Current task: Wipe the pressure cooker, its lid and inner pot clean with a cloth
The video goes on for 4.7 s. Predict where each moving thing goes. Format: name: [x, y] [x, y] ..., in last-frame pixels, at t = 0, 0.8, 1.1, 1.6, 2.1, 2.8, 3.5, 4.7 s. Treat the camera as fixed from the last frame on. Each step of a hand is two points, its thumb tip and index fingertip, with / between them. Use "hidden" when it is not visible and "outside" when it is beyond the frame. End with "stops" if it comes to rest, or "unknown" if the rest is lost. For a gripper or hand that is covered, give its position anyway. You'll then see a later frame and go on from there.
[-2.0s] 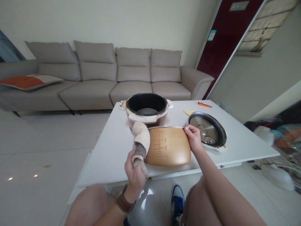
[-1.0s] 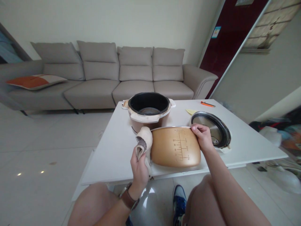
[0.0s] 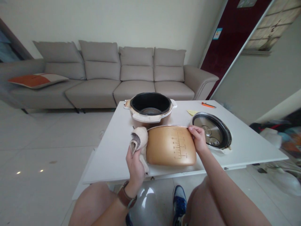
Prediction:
beige patterned cloth: [140, 143] [144, 142] [143, 143] [144, 143] [140, 144] [146, 142] [146, 141] [148, 142]
left hand: [139, 147]/[140, 141] [144, 153]/[145, 150] [142, 150]/[143, 145] [142, 158]/[142, 153] [140, 150]/[141, 147] [146, 152]/[148, 147] [145, 153]/[146, 149] [146, 159]/[146, 150]

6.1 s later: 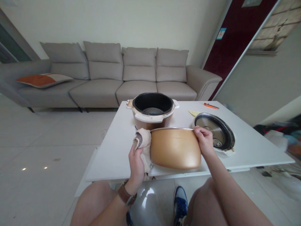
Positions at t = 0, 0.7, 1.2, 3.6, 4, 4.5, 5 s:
golden inner pot: [175, 148] [176, 150] [178, 145] [191, 139] [188, 131] [194, 137] [188, 133]
beige patterned cloth: [144, 146] [146, 142] [146, 149] [167, 137] [186, 158] [178, 141] [187, 158]
left hand: [142, 147]/[143, 139] [145, 150]/[147, 146] [142, 148]/[142, 139] [169, 152]/[169, 142] [192, 180]/[202, 170] [181, 160]/[187, 148] [188, 179]/[198, 167]
right hand: [193, 130]/[193, 136] [194, 131]/[195, 137] [196, 129]/[197, 136] [210, 125]/[207, 127] [209, 125]/[207, 128] stops

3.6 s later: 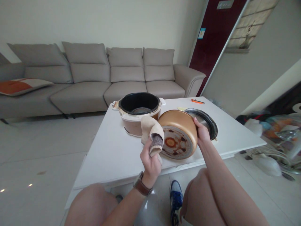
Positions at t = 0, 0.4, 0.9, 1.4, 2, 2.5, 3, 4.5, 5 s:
golden inner pot: [178, 134] [175, 126] [180, 131] [174, 129] [175, 126] [173, 134] [173, 136] [171, 138] [165, 142]
beige patterned cloth: [153, 134] [172, 151] [162, 137] [172, 151] [172, 147] [173, 164] [143, 154] [153, 173] [153, 170]
left hand: [155, 147]/[155, 138] [178, 171]/[186, 160] [165, 154]/[170, 142] [174, 170]/[182, 158] [179, 168]/[186, 157] [179, 183]/[186, 173] [137, 155]/[139, 149] [142, 163]/[146, 153] unknown
right hand: [193, 118]/[191, 121] [192, 119]/[191, 121] [192, 119]/[191, 123] [192, 119]/[191, 123] [193, 120]/[191, 124] [192, 119]/[193, 125] [192, 119]/[192, 125] [184, 123]/[185, 131] [173, 128]/[176, 135]

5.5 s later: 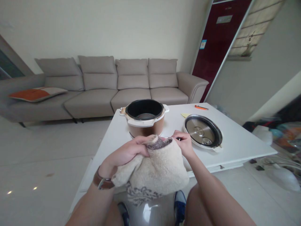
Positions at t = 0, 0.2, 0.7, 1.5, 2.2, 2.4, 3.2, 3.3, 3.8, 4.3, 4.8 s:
golden inner pot: [168, 139] [177, 142] [170, 137] [168, 133] [154, 151] [150, 157] [144, 156] [143, 156] [141, 150] [138, 152] [137, 151]
beige patterned cloth: [158, 168] [156, 166] [153, 162] [157, 163] [162, 169] [160, 161] [156, 136] [154, 136] [162, 134] [154, 137] [158, 137]
left hand: [151, 154]/[164, 143] [151, 149]/[161, 144] [148, 144]/[157, 141] [148, 144]/[156, 139] [148, 145]/[158, 137] [150, 141]/[156, 132] [137, 138]/[138, 139] [137, 136]/[137, 140] [127, 134]/[126, 143] [127, 136]/[127, 143] [120, 137]/[117, 147]
right hand: [168, 138]/[170, 143] [168, 140]/[172, 144] [181, 132]/[179, 135] [183, 200]/[174, 168] [187, 174]/[170, 169] unknown

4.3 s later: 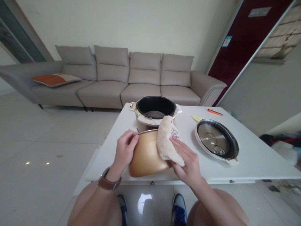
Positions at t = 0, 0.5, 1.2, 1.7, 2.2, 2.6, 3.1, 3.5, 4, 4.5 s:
golden inner pot: [148, 153] [146, 152] [143, 155] [146, 153] [144, 152] [148, 156] [142, 155] [147, 156] [155, 155] [152, 156]
beige patterned cloth: [168, 140] [171, 140] [169, 144] [170, 141] [170, 142] [175, 145] [168, 143] [174, 144] [179, 144] [177, 144]
left hand: [138, 135]/[137, 141] [130, 134]/[126, 143] [134, 138]/[126, 146] [133, 137]/[132, 138] [128, 136]/[122, 145] [130, 138]/[125, 147] [127, 137]/[119, 146] [129, 138]/[124, 147] [135, 137]/[135, 145] [135, 139]/[130, 149]
right hand: [172, 158]/[168, 143] [176, 151]/[169, 146] [174, 159]/[167, 149] [174, 159]/[169, 146] [175, 153]/[168, 149] [179, 155]/[173, 150] [172, 157]/[166, 148] [177, 153]/[172, 148] [182, 156]/[177, 148] [179, 160]/[174, 147]

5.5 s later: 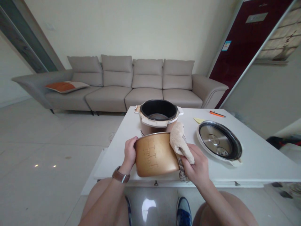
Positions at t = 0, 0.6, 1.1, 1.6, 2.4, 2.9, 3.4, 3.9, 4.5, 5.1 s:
beige patterned cloth: [180, 144] [184, 146] [187, 147] [182, 146] [180, 145] [183, 145] stops
right hand: [184, 155]/[178, 148] [188, 152]/[183, 148] [190, 152]/[185, 149] [185, 156]/[180, 150] [182, 160]/[177, 150] [187, 153]/[182, 149] [183, 158]/[178, 150] [185, 153]/[180, 148] [186, 156]/[180, 149] [186, 153]/[182, 150]

